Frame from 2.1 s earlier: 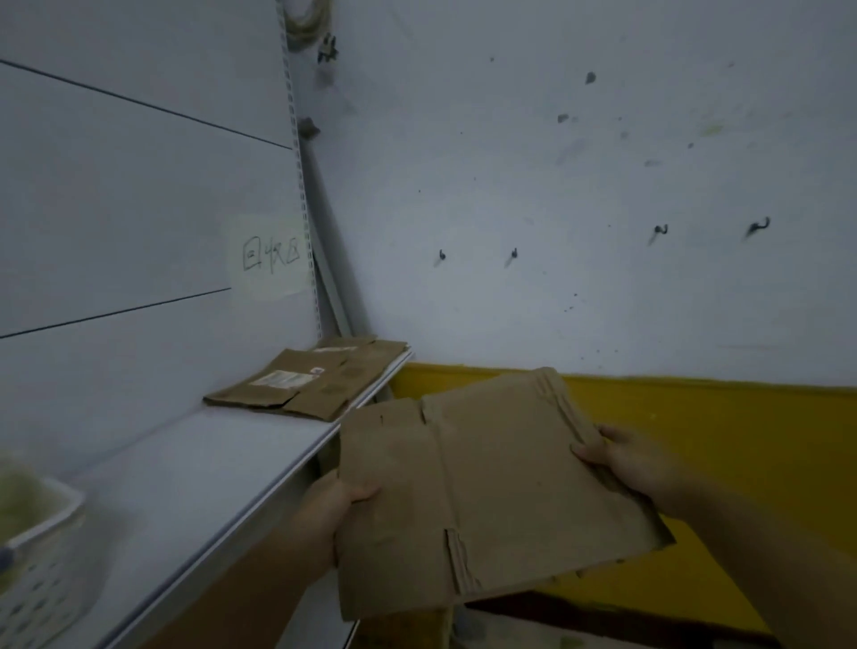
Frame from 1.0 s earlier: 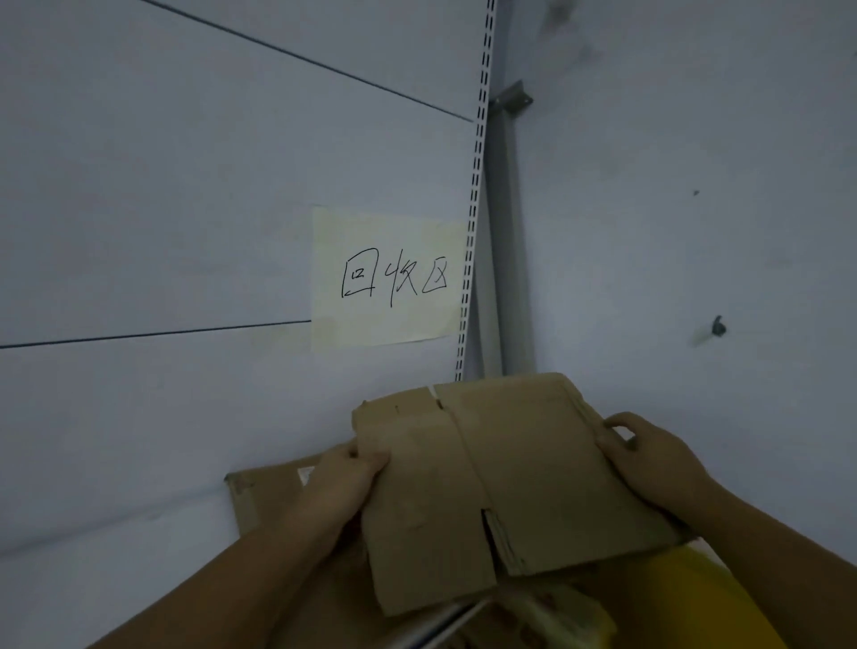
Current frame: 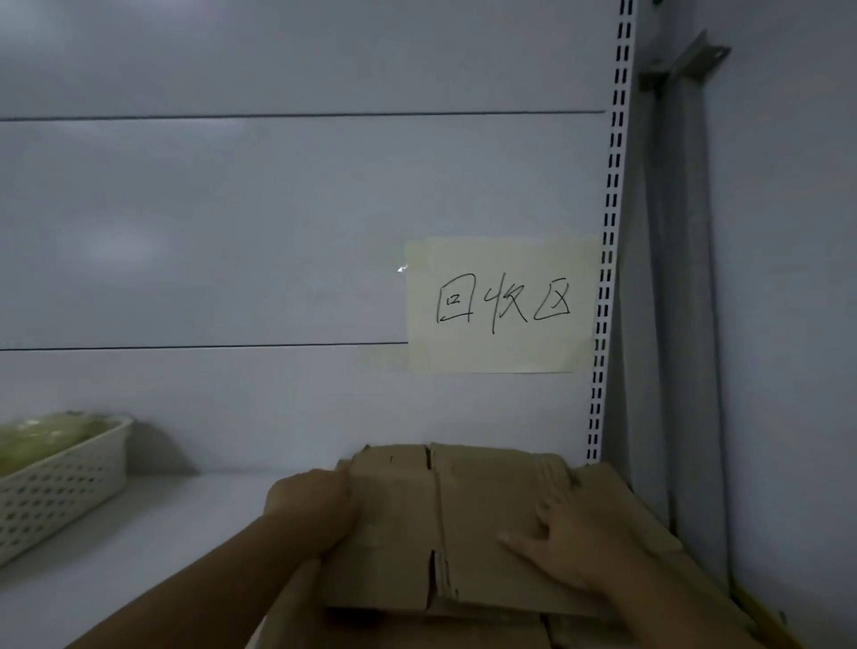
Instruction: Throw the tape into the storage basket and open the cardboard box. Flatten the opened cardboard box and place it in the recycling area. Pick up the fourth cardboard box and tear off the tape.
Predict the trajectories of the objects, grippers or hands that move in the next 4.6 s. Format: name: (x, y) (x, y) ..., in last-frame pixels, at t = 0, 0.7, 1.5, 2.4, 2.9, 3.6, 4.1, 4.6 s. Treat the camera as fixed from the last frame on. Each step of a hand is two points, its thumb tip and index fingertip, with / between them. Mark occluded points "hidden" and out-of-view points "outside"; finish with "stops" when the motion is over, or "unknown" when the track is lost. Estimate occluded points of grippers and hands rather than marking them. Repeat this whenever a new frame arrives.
left hand: (351, 479)/(346, 469) outside outside outside outside outside outside outside
right hand: (493, 528)/(533, 492) outside outside outside outside outside outside outside

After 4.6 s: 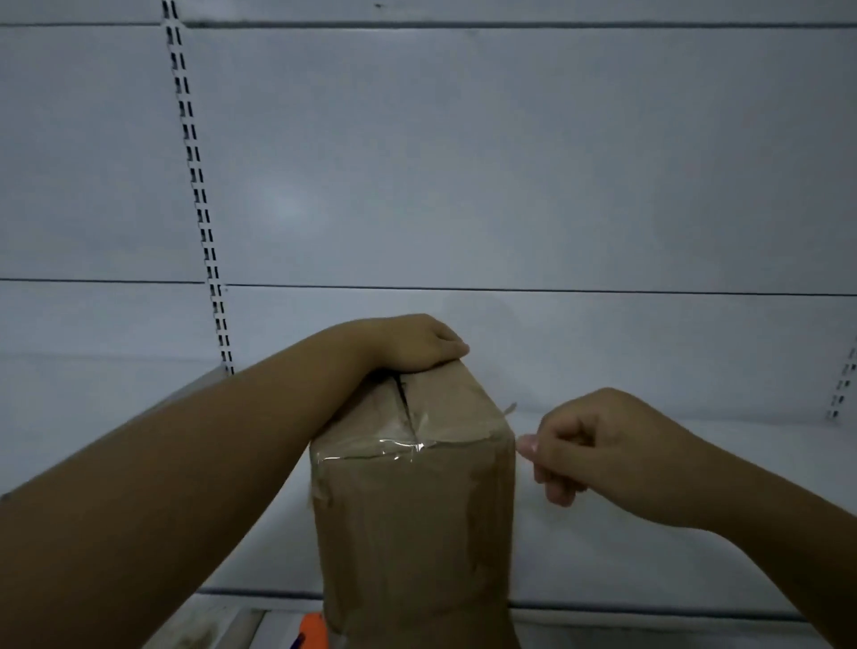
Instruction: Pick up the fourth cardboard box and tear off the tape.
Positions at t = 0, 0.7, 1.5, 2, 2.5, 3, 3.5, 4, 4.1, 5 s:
brown cardboard box with tape marks: (415, 488) (415, 458) (418, 440) (423, 428) (425, 424) (424, 424) (415, 441) (418, 446) (419, 446) (406, 446)
strip of clear packing tape: (408, 428) (415, 376) (351, 377) (335, 375) (330, 380) (322, 397) (275, 387) (330, 389) (335, 393) (335, 404)
left hand: (467, 345)/(463, 350) (412, 281)/(425, 282) (307, 337)/(337, 380) (406, 435)/(321, 355) (362, 424)/(324, 443) (324, 421)/(293, 451) (220, 360)/(188, 381) (227, 375)/(264, 374) (308, 428)/(275, 403) (338, 458)/(325, 474)
right hand: (512, 435)/(528, 484) (452, 474)/(452, 373) (363, 356)/(359, 367) (348, 354)/(348, 356) (347, 355)/(349, 358) (347, 355)/(347, 358) (401, 385)/(388, 386) (408, 363)/(411, 363) (411, 358)/(412, 361) (361, 418)/(343, 371)

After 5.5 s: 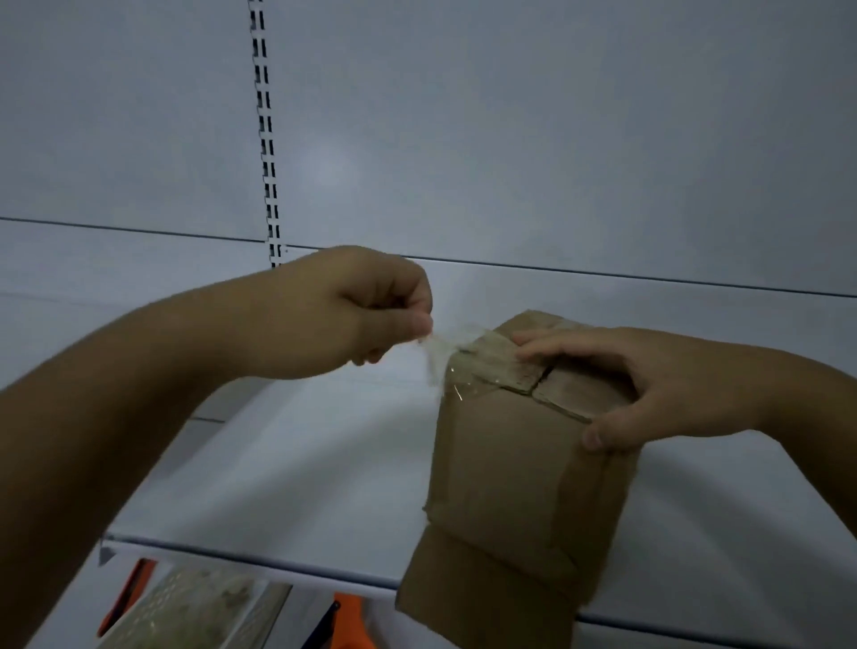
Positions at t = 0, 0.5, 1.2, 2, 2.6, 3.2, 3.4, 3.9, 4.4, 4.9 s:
brown cardboard box with tape marks: (529, 455) (537, 468) (534, 471) (611, 469) (609, 435) (529, 412) (556, 416) (461, 434) (459, 440) (465, 442)
strip of clear packing tape: (453, 353) (481, 337) (464, 338) (574, 333) (671, 256) (613, 279) (661, 244) (587, 320) (623, 397) (660, 453)
left hand: (439, 321)/(413, 341) (456, 260)/(478, 290) (504, 452)/(472, 368) (651, 494)/(518, 380) (705, 478)/(696, 424) (551, 340)/(516, 318) (536, 386)/(542, 322) (418, 305)/(433, 309) (504, 314)/(481, 328) (503, 308)/(485, 320)
right hand: (590, 453)/(502, 352) (470, 377)/(487, 362) (471, 334)/(483, 366) (568, 300)/(573, 340) (716, 247)/(698, 251) (652, 273)/(626, 276) (715, 246)/(680, 240) (623, 315)/(569, 315) (647, 343)/(628, 374) (667, 452)/(657, 445)

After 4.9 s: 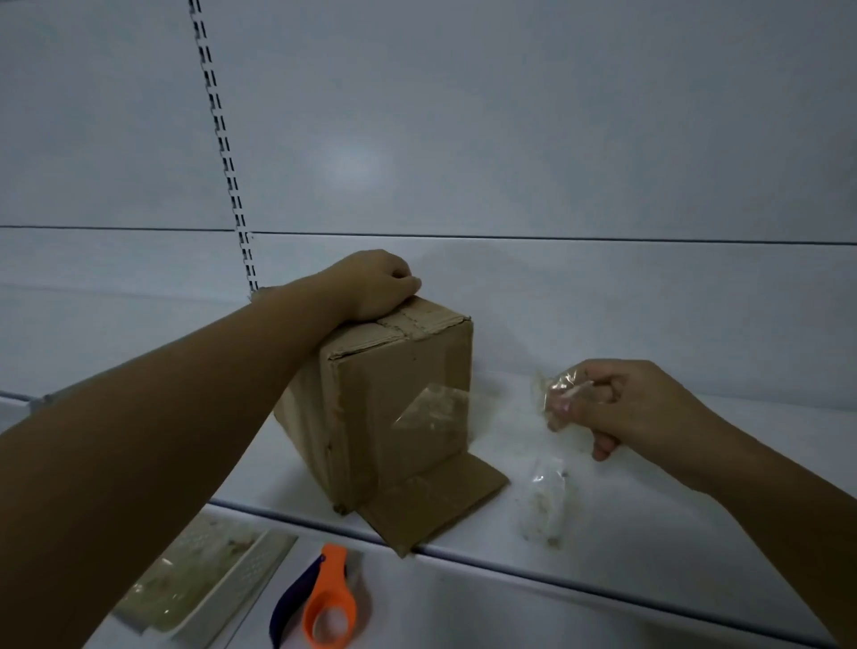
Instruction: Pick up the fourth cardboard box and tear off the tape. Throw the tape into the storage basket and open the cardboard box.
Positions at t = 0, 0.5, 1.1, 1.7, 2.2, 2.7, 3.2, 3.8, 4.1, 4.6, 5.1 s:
brown cardboard box with tape marks: (375, 401) (358, 396) (438, 367) stops
strip of clear packing tape: (542, 408) (704, 408) outside hidden hidden outside outside outside outside outside outside
left hand: (419, 276)/(412, 289) (438, 252)/(441, 245) outside unknown
right hand: (548, 407)/(540, 401) (717, 382)/(695, 373) outside unknown

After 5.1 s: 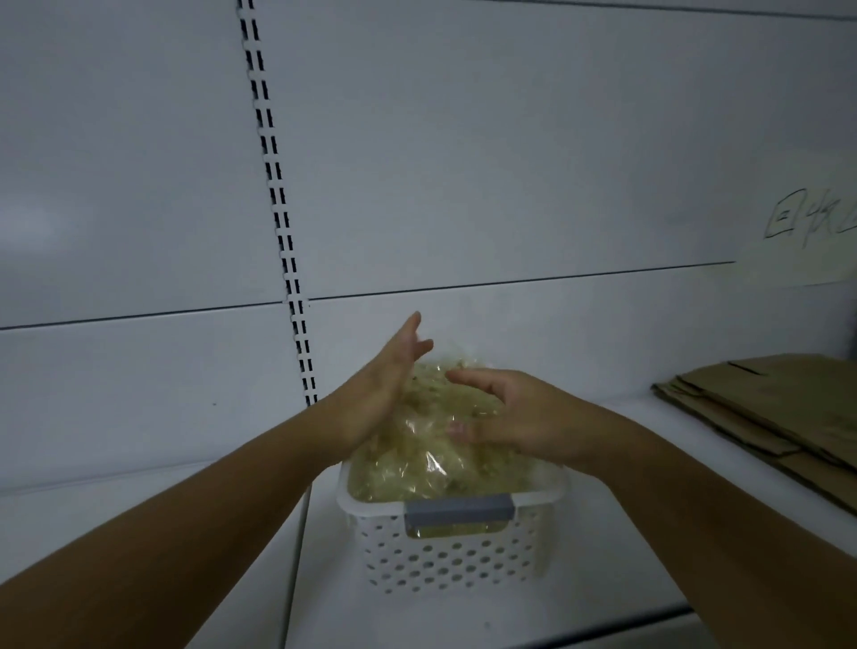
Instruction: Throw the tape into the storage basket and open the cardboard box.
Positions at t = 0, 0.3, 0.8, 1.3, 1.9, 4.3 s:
strip of clear packing tape: (435, 448) (421, 439) (414, 427) (418, 419) hidden hidden
left hand: (416, 335)/(422, 305) (387, 331)/(409, 334) (325, 293)/(337, 291) (294, 276)/(329, 294) (122, 331)/(134, 311) outside
right hand: (437, 425)/(438, 362) (434, 412)/(441, 344) (435, 413)/(439, 372) (462, 359)/(452, 347) (259, 373)/(269, 311) outside

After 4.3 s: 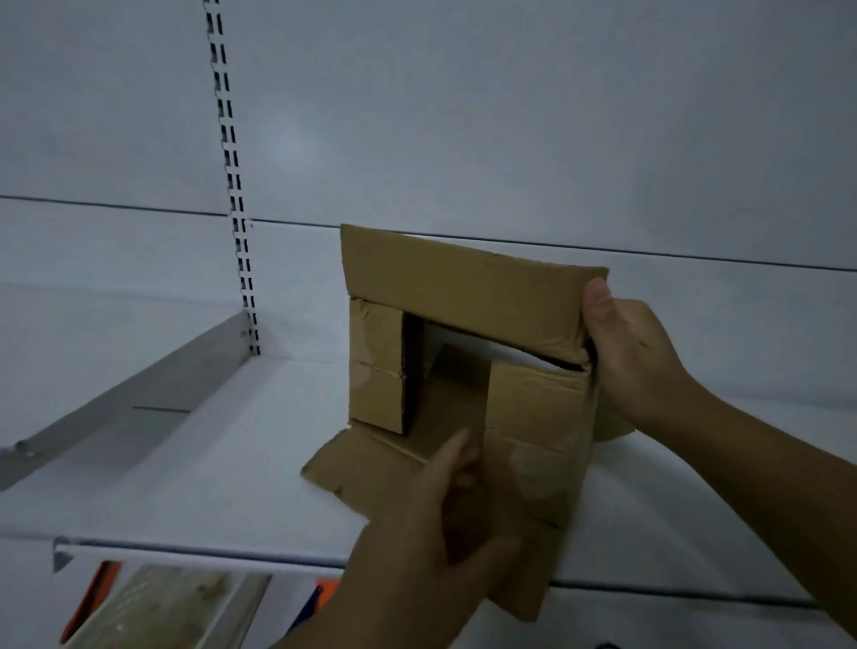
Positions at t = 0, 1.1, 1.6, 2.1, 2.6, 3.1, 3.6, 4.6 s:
brown cardboard box with tape marks: (469, 395) (468, 477) (491, 464) (488, 461) (716, 493) outside hidden outside
left hand: (467, 503)/(428, 397) (360, 456)/(392, 410) (396, 332)/(414, 365) (378, 379)/(361, 346) (571, 387)/(565, 414) outside outside outside
right hand: (592, 275)/(590, 350) (472, 501)/(454, 474) (558, 434)/(621, 404) (606, 424)/(641, 419) outside unknown

